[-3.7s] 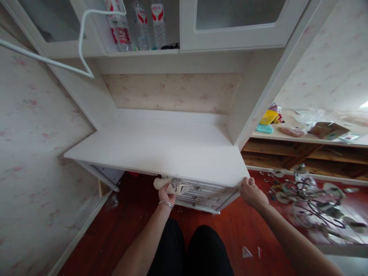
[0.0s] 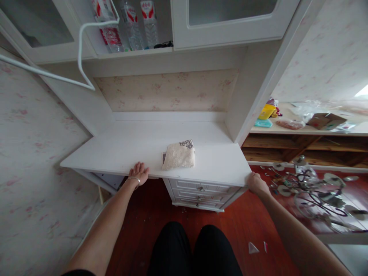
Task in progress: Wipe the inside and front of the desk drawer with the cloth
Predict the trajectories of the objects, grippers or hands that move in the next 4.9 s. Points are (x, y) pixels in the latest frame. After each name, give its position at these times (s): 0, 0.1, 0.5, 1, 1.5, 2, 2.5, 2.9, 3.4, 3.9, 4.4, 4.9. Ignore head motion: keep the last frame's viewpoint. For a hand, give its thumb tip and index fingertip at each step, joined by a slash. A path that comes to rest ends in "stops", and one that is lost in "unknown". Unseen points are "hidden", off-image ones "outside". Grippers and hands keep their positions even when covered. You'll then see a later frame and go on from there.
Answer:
wooden drawer with white front: (201, 187) (201, 187) (201, 187) (201, 187) (203, 187) (203, 187) (205, 197) (206, 211) (210, 226) (208, 227) (208, 237) (203, 234)

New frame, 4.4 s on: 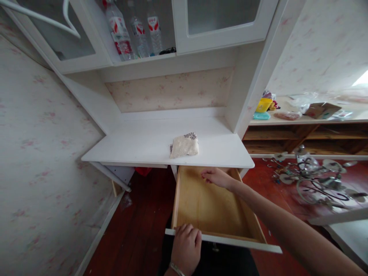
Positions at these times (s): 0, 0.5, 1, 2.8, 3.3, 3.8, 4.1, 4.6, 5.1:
cream patterned cloth: (185, 146) (185, 146) (193, 155) (193, 184) (193, 182) (193, 183) (205, 183) (220, 183) (223, 212)
right hand: (204, 174)/(201, 177) (190, 156)/(186, 150) (197, 163)/(196, 158) (193, 194)/(186, 184) (190, 196)/(185, 182) (194, 199)/(187, 183) (207, 197)/(200, 182) (224, 196)/(216, 184) (232, 227)/(229, 222)

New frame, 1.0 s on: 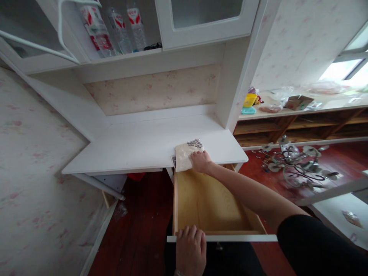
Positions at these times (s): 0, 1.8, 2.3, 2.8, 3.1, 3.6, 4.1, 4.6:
cream patterned cloth: (189, 155) (190, 184) (190, 182) (191, 183) (202, 182) (217, 180) (223, 209) (208, 207)
right hand: (194, 164)/(192, 158) (192, 195)/(184, 186) (189, 198)/(183, 183) (193, 201)/(185, 184) (206, 196)/(197, 182) (223, 193)/(213, 182) (234, 223)/(229, 219) (209, 222)/(206, 218)

